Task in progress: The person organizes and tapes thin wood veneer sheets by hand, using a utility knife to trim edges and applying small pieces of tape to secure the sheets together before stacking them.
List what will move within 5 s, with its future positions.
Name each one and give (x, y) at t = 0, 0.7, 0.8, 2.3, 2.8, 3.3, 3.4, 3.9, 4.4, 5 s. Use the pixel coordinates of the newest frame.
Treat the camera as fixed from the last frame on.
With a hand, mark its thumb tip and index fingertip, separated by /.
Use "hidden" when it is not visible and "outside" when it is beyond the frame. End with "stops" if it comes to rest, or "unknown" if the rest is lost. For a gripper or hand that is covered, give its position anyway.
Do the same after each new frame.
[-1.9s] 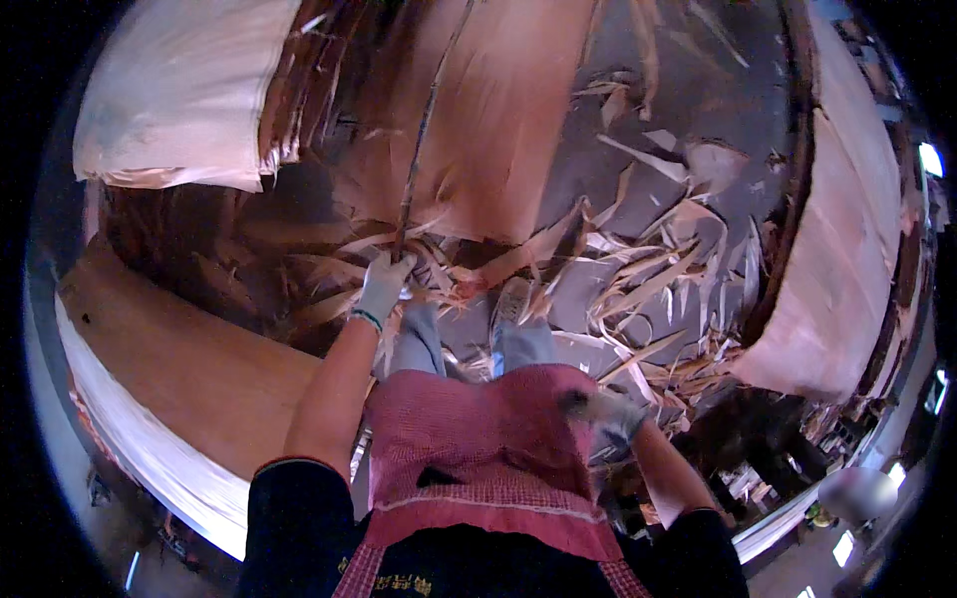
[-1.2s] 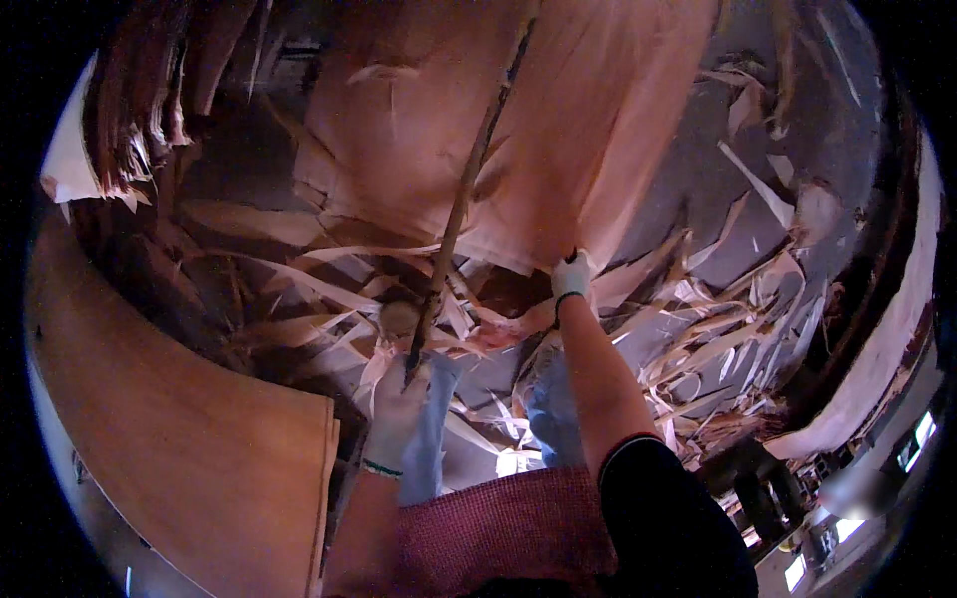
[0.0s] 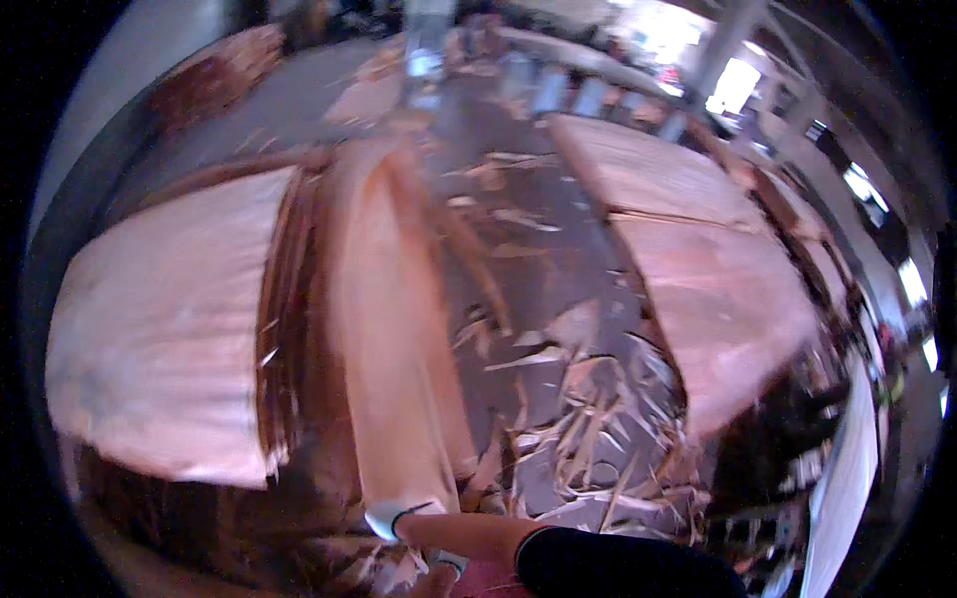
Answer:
long thin wooden stick: hidden hidden hidden (813, 550) (811, 540) (819, 516) (822, 509) (829, 506) (833, 509) (839, 513)
long wood veneer sheet: (392, 321) (507, 388) (580, 419) (863, 408) (865, 440) (869, 433) (869, 431) (868, 432) (865, 428) (855, 446)
left hand: (467, 521)/(476, 521) outside outside (773, 487)/(767, 482) (802, 472)/(800, 470) (810, 459)/(809, 459) (810, 457)/(808, 457) (812, 467)/(809, 468) stops
right hand: (387, 521)/(391, 512) (560, 459)/(566, 454) (603, 484)/(608, 478) (807, 513)/(806, 519) (815, 504)/(811, 511) (820, 491)/(817, 497) (820, 489)/(816, 495) (819, 496)/(815, 502) (802, 521)/(801, 524) (764, 569)/(759, 573)

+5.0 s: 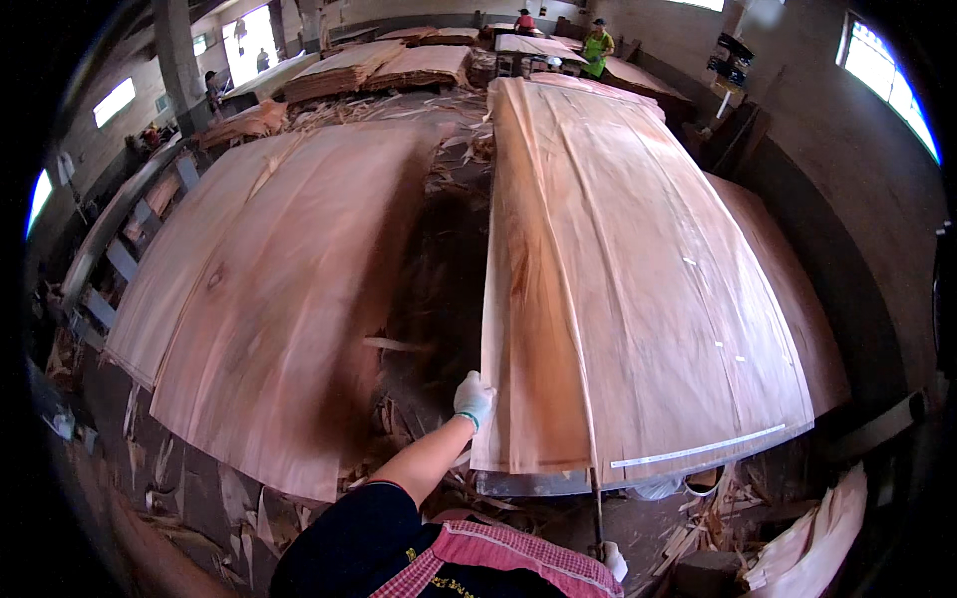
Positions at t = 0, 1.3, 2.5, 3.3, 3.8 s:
long thin wooden stick: (597, 505) (691, 318) (659, 256) (680, 185) (680, 185)
long wood veneer sheet: (531, 269) (569, 309) (558, 268) (544, 264) (563, 264)
left hand: (495, 388)/(481, 384) (486, 402)/(487, 402) (486, 403)/(490, 403) (498, 427)/(497, 428) (509, 411)/(509, 415)
right hand: (595, 553)/(600, 551) (697, 452)/(719, 432) (656, 430)/(659, 429) (633, 450)/(640, 447) (638, 432)/(640, 432)

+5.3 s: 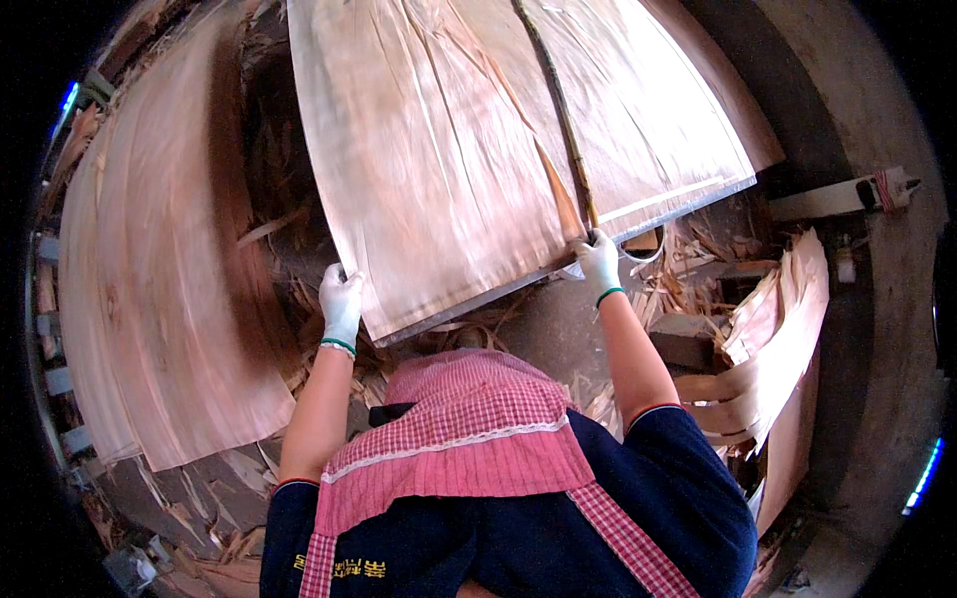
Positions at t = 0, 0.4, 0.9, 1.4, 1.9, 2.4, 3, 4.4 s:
long wood veneer sheet: (419, 135) (373, 82) (455, 11) stops
dark utility knife: hidden hidden (458, 188) (278, 43) outside outside outside outside
left hand: (360, 273)/(354, 268) (363, 286)/(340, 276) (230, 261)/(224, 246) (205, 185)/(207, 180) (185, 167)/(186, 173) (195, 53)/(194, 57) outside outside
right hand: (575, 237)/(578, 235) (583, 252)/(597, 239) (450, 193)/(458, 206) (280, 16)/(279, 29) unknown

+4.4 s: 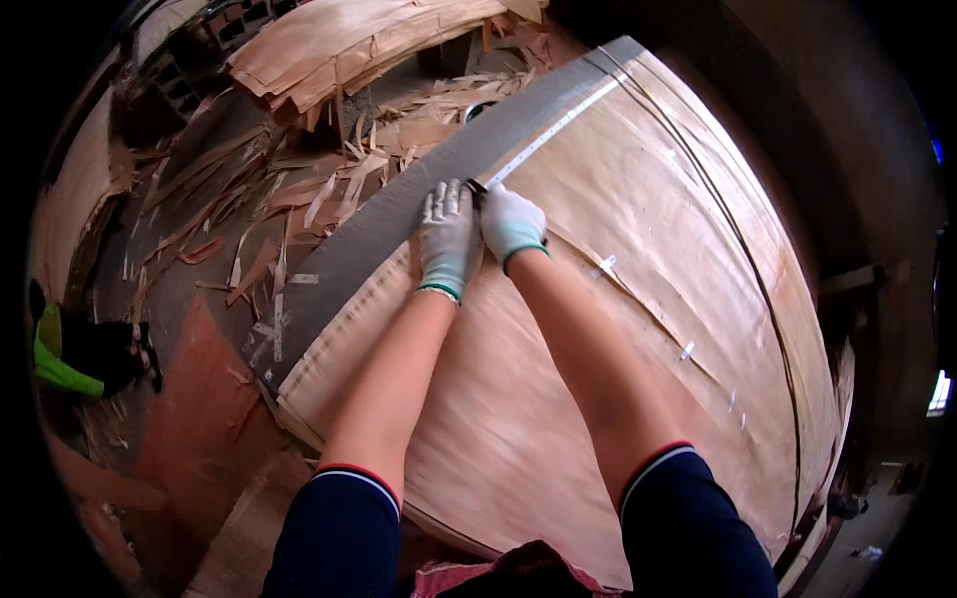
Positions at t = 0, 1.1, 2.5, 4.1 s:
dark utility knife: (481, 191) (724, 471) (773, 522) hidden
long narrow veneer offcut: hidden hidden (781, 519) (840, 480)
left hand: (462, 209)/(459, 182) (686, 426)/(693, 407) (769, 518)/(774, 509) (774, 519)/(775, 518)
right hand: (488, 197)/(495, 200) (718, 469)/(717, 465) (773, 524)/(772, 521) (841, 532)/(847, 529)

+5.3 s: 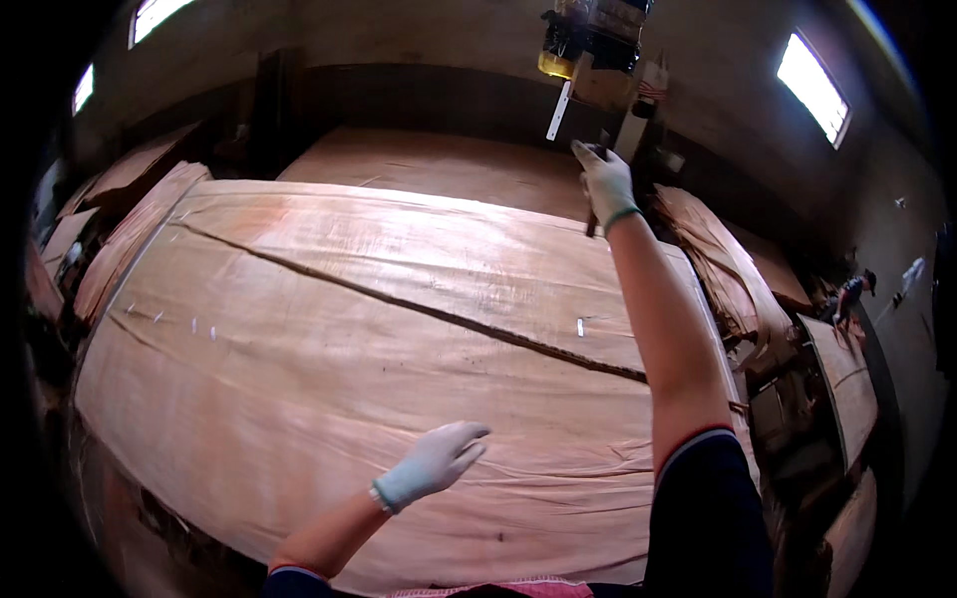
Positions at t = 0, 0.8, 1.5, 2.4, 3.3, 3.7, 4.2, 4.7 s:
dark utility knife: (594, 202) (488, 375) hidden hidden (63, 370) (117, 392) (119, 370) (139, 386)
white tape strip: (559, 111) (505, 278) (504, 408) hidden (55, 347) (91, 355) (101, 341) (110, 368)
left hand: (484, 446)/(486, 430) (552, 182)/(552, 182) (442, 43)/(448, 59) unknown
right hand: (575, 145)/(578, 156) (475, 346)/(477, 357) (529, 581)/(535, 578) unknown

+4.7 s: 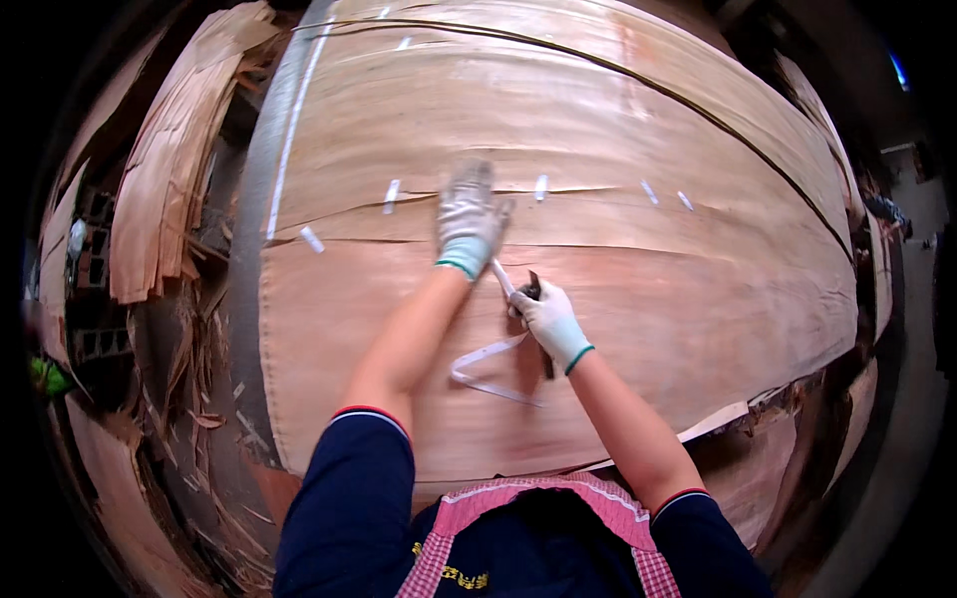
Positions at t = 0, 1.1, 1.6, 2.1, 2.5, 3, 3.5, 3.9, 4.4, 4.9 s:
dark utility knife: (540, 324) (739, 351) (830, 424) (791, 342) (785, 304) (842, 359) (843, 389) (840, 401) (833, 406) (815, 404)
white tape strip: (493, 348) hidden (817, 435) (778, 310) (780, 331) (836, 332) (830, 381) (835, 394) (833, 385) (809, 404)
left hand: (491, 197)/(469, 158) (680, 285)/(673, 267) (831, 413)/(830, 409) (768, 273)/(765, 272) (772, 264)/(773, 247) (730, 393)/(721, 411) (750, 409)/(749, 409) (806, 388)/(818, 374) (777, 383)/(780, 377) (784, 375)/(786, 370)
right hand: (519, 292)/(521, 297) (749, 316)/(744, 311) (826, 415)/(832, 412) (786, 324)/(784, 328) (784, 294)/(782, 298) (844, 339)/(841, 337) (849, 370)/(845, 368) (849, 382)/(844, 382) (838, 389)/(834, 389) (814, 401)/(811, 398)

